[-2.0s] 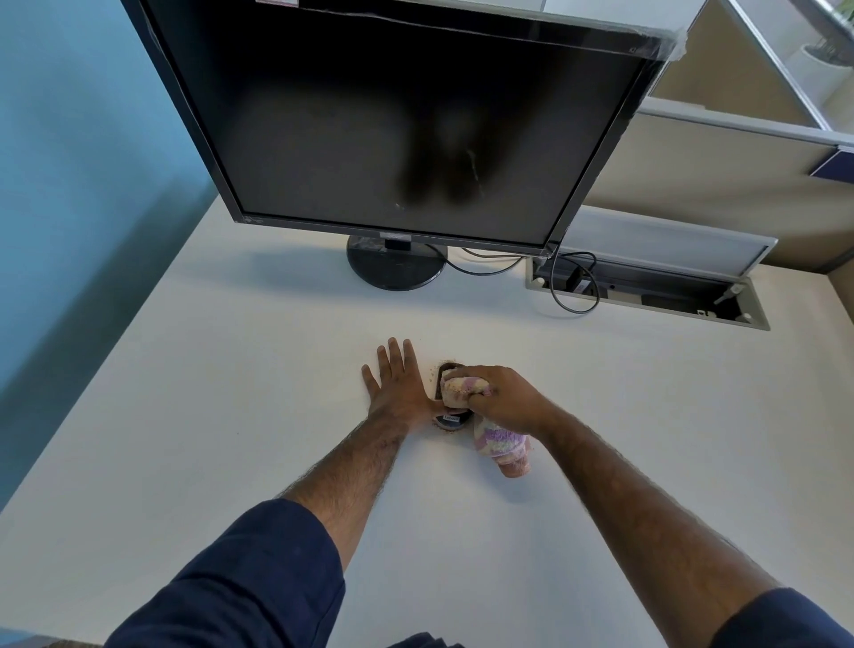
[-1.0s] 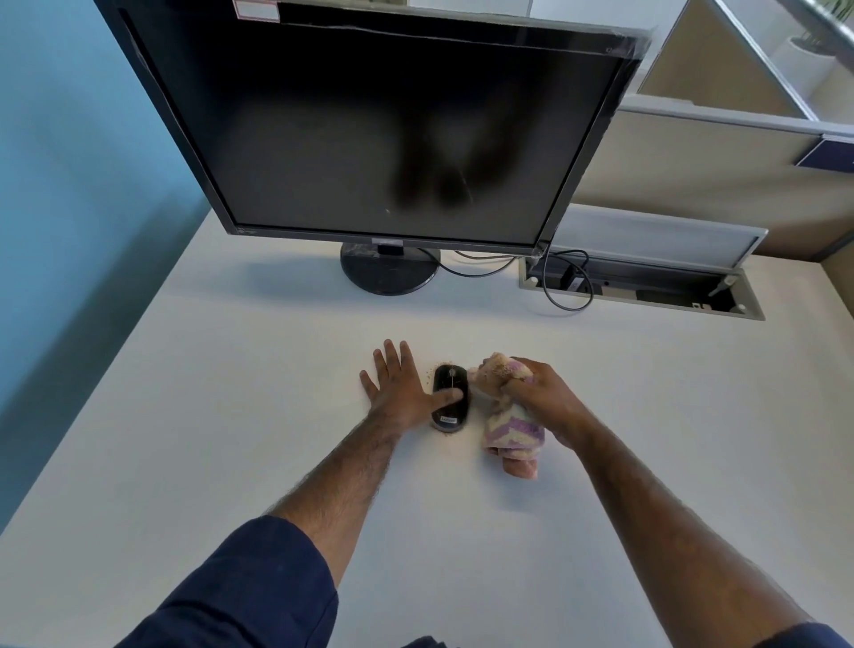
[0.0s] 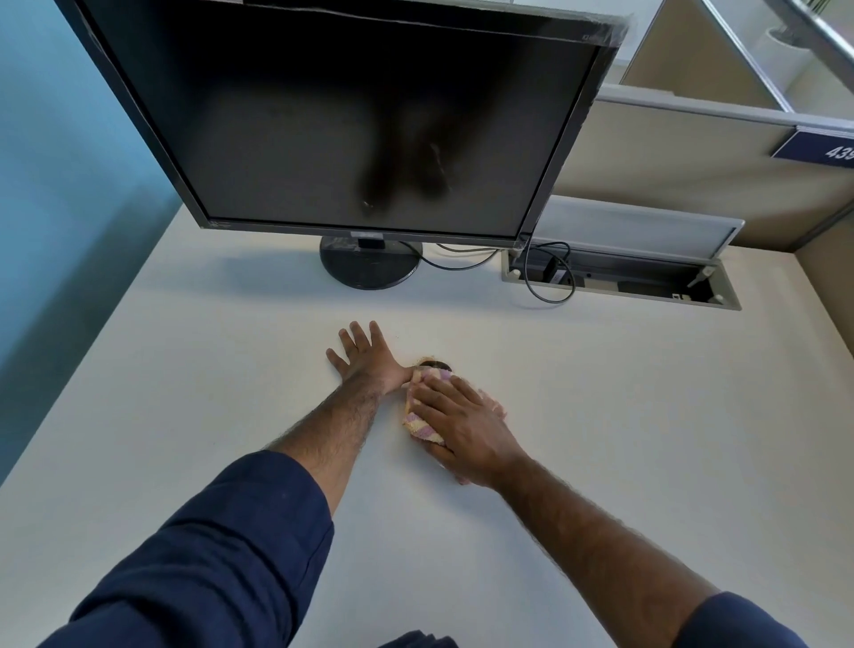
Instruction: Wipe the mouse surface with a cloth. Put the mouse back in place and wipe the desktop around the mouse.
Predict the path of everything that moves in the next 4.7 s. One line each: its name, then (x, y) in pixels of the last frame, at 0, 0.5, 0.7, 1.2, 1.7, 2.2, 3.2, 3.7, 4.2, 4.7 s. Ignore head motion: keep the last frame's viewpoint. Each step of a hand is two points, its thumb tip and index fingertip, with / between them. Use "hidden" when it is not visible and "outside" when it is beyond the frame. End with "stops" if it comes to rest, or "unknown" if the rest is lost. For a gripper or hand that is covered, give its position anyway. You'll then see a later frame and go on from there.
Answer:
pink patterned cloth: (440, 408) (446, 418) (447, 417) (459, 439) (450, 412) (464, 442) (481, 410) (531, 405) (527, 374) (525, 374)
black computer mouse: (434, 375) (434, 375) (434, 375) (434, 375) (434, 375) (434, 375) (434, 375) (434, 375) (455, 393) (453, 391)
left hand: (423, 368)/(367, 324) (426, 368)/(367, 324) (428, 370)/(367, 323) (430, 371)/(368, 323) (430, 368)/(368, 324) (430, 370)/(367, 324) (431, 367)/(362, 328) (431, 365)/(384, 318) (450, 436)/(431, 349) (444, 439)/(441, 350)
right hand: (417, 433)/(414, 407) (410, 454)/(406, 395) (405, 446)/(403, 401) (431, 457)/(420, 427) (446, 400)/(446, 369) (470, 420)/(458, 392) (460, 384)/(458, 386) (536, 383)/(512, 373) (494, 373)/(507, 344) (498, 365)/(508, 340)

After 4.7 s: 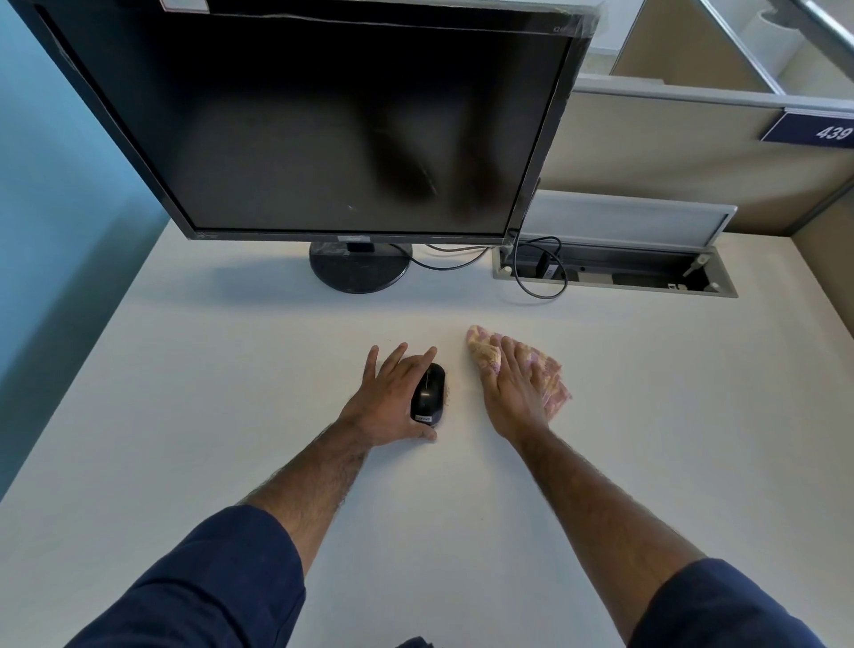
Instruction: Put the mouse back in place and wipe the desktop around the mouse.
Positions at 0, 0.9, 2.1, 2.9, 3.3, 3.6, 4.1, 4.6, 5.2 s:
pink patterned cloth: (518, 371) (441, 371) (436, 413) (418, 423) (479, 429) (493, 420) (525, 411) (591, 424) (708, 346)
black computer mouse: (428, 394) (333, 383) (349, 372) (377, 357) (408, 367) (423, 379) stops
left hand: (438, 441)/(432, 351) (365, 423)/(336, 338) (375, 412)/(351, 330) (396, 399)/(372, 316) (423, 408)/(406, 327) (436, 418)/(422, 337) (414, 398)/(393, 347) (434, 393)/(414, 339) (602, 381)/(580, 328)
right hand: (489, 364)/(499, 338) (404, 375)/(401, 350) (409, 412)/(417, 375) (409, 448)/(387, 412) (470, 457)/(455, 412) (483, 436)/(472, 401) (507, 417)/(500, 383) (578, 430)/(570, 398) (684, 363)/(696, 314)

